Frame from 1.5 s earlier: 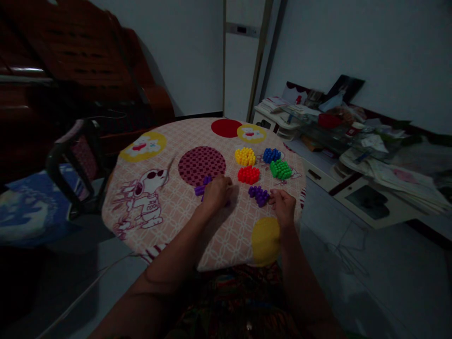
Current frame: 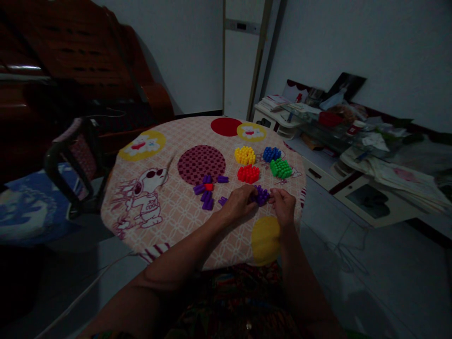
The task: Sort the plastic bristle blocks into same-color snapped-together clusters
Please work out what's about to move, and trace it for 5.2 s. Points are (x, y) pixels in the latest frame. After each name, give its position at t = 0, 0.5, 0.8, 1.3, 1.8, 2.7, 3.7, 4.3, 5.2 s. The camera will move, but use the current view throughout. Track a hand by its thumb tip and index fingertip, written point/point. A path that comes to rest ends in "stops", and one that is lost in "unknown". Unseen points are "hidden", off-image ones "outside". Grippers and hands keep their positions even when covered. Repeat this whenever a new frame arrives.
purple block: (199, 189) (199, 189) (199, 189) (199, 187) (232, 186) (248, 193) hidden hidden hidden
purple block: (208, 204) (208, 204) (208, 204) (208, 204) (208, 204) (208, 204) (206, 204) (216, 180) (254, 198)
left hand: (253, 204)/(256, 197) (256, 201)/(259, 193) (244, 190)/(244, 187) (201, 191)/(200, 189) (236, 189)/(237, 185) (246, 200)/(247, 194) (210, 198)/(205, 195) (223, 182)/(222, 180) (255, 205)/(258, 202)

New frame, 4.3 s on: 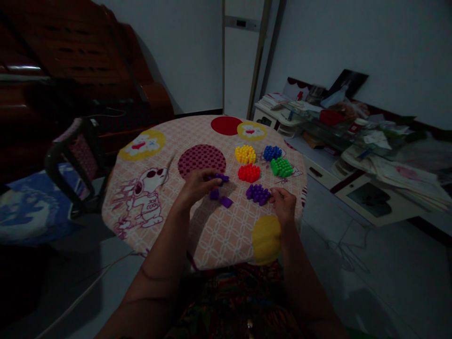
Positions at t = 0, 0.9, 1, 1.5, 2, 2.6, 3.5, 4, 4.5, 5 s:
purple block: (217, 179) (255, 197) (256, 198) hidden hidden hidden hidden hidden hidden hidden
purple block: (215, 195) (215, 195) (215, 195) (216, 194) (218, 190) (244, 197) (252, 196) hidden hidden hidden
purple block: (224, 178) (224, 178) (224, 178) (224, 178) (224, 178) (224, 178) (224, 178) (224, 178) (224, 180) (236, 184)
left hand: (224, 181)/(222, 179) (256, 204)/(259, 201) (256, 203)/(259, 198) (216, 193)/(215, 191) (218, 194)/(220, 188) (239, 203)/(244, 200) (246, 204)/(252, 197) (245, 200)/(247, 194) (224, 184)/(228, 181) (237, 190)/(238, 185)

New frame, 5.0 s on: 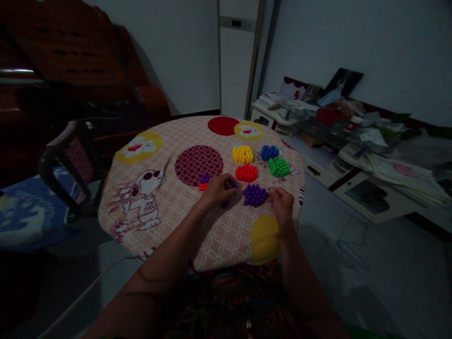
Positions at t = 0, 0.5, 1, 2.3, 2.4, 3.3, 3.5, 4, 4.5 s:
purple block: (233, 185) (243, 191) hidden hidden hidden hidden hidden hidden hidden
purple block: (204, 179) (204, 179) (206, 178) (241, 189) hidden hidden hidden hidden hidden
purple block: (224, 203) (224, 203) (224, 203) (224, 203) (224, 203) (245, 200) (253, 201) hidden hidden
red block: (203, 186) (203, 186) (203, 186) (203, 186) (203, 186) (203, 186) (203, 186) (208, 184) (213, 183)
left hand: (235, 190)/(235, 186) (241, 197)/(243, 193) (212, 176)/(212, 171) (240, 180)/(239, 184) (230, 178)/(231, 179) (244, 205)/(248, 202) (253, 206)/(257, 207) (221, 191)/(224, 185) (216, 185)/(212, 185)

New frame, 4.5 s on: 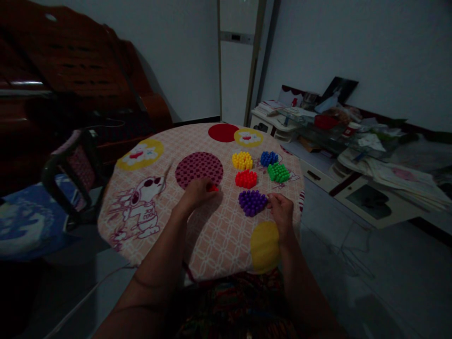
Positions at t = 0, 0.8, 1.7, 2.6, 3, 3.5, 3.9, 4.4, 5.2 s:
red block: (213, 189) (232, 178) (244, 176) hidden hidden hidden hidden hidden hidden
purple block cluster: (252, 202) (252, 202) (252, 202) (254, 191) (213, 179) (205, 184) (204, 186) (200, 189) (198, 188)
red block cluster: (246, 179) (246, 179) (246, 179) (245, 176) (209, 160) (207, 164) (206, 166) (198, 168) (199, 168)
yellow block cluster: (242, 160) (242, 160) (242, 160) (242, 160) (242, 160) (242, 160) (225, 162) (210, 165) (218, 168)
blue block cluster: (269, 158) (269, 158) (269, 158) (269, 158) (269, 158) (269, 158) (234, 159) (215, 162) (235, 159)
green block cluster: (278, 172) (278, 172) (278, 172) (278, 172) (278, 172) (278, 175) (241, 181) (228, 179) (242, 174)
left hand: (216, 191)/(212, 191) (233, 182)/(232, 181) (242, 186)/(245, 186) (255, 205)/(257, 203) (208, 176)/(212, 167) (199, 165)/(197, 159) (199, 165)/(198, 160) (195, 155)/(195, 152) (250, 202)/(251, 185)
right hand: (270, 196)/(266, 199) (271, 196)/(266, 199) (271, 195)/(266, 200) (256, 175)/(253, 172) (212, 164)/(208, 161) (287, 155)/(286, 157) (234, 154)/(235, 148) (222, 148)/(218, 144) (254, 164)/(255, 160)

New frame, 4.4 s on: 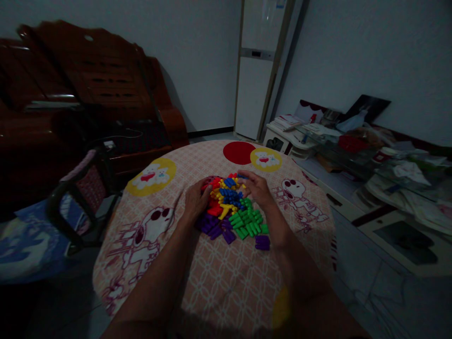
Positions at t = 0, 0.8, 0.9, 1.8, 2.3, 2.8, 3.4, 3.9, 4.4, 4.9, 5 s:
purple block cluster: (213, 227) (211, 224) (211, 224) (204, 224) (210, 222) stops
red block cluster: (213, 200) (213, 199) (213, 199) (204, 187) (207, 185) (203, 185) stops
yellow block cluster: (225, 196) (234, 198) (234, 198) (225, 184) (221, 183) stops
blue block cluster: (232, 194) (253, 187) (253, 187) (234, 192) (234, 192) (237, 200) stops
green block cluster: (248, 221) (263, 212) (263, 214) (234, 217) stops
yellow block: hidden hidden hidden hidden hidden (226, 189) (250, 180) (251, 179) (251, 181) (256, 180) (257, 181)
left hand: (210, 185)/(209, 178) (271, 249)/(273, 225) (260, 239)/(265, 223) (196, 188)/(190, 180) (204, 169)/(205, 164) (200, 177)/(203, 173) (200, 176)/(201, 172) (200, 176)/(201, 172) (199, 177)/(199, 174) (224, 187)/(231, 185) (230, 188)/(239, 186)
right hand: (241, 181)/(237, 173) (276, 198)/(275, 190) (268, 190)/(269, 183) (244, 178)/(243, 173) (237, 184)/(233, 181) (222, 193)/(215, 183) (251, 182)/(248, 178) (262, 178)/(259, 173) (252, 182)/(250, 179) (258, 178)/(258, 174) (263, 177)/(261, 174)

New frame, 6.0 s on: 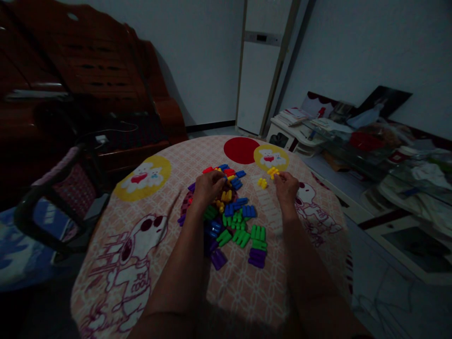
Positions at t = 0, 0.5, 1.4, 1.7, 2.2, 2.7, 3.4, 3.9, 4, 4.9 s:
yellow block: (273, 172) (264, 181) stops
yellow block: (227, 196) (227, 196) (240, 186) (272, 172) (267, 178) stops
yellow block: hidden hidden hidden hidden (208, 201) (209, 202) (231, 194) (233, 192) (239, 187) (259, 183)
left hand: (224, 179)/(226, 178) (220, 185)/(224, 184) (240, 187)/(239, 183) (227, 178)/(228, 177) (207, 181)/(207, 179) (208, 203)/(208, 199) (231, 193)/(230, 191) (234, 186)/(234, 183) (229, 185)/(228, 183) (219, 201)/(221, 199)
right hand: (275, 175)/(273, 175) (269, 179)/(267, 186) (243, 186)/(243, 188) (275, 173)/(274, 175) (272, 178)/(269, 182) (253, 178)/(250, 182) (233, 188)/(228, 184) (236, 190)/(236, 189) (244, 184)/(245, 184) (256, 181)/(258, 181)

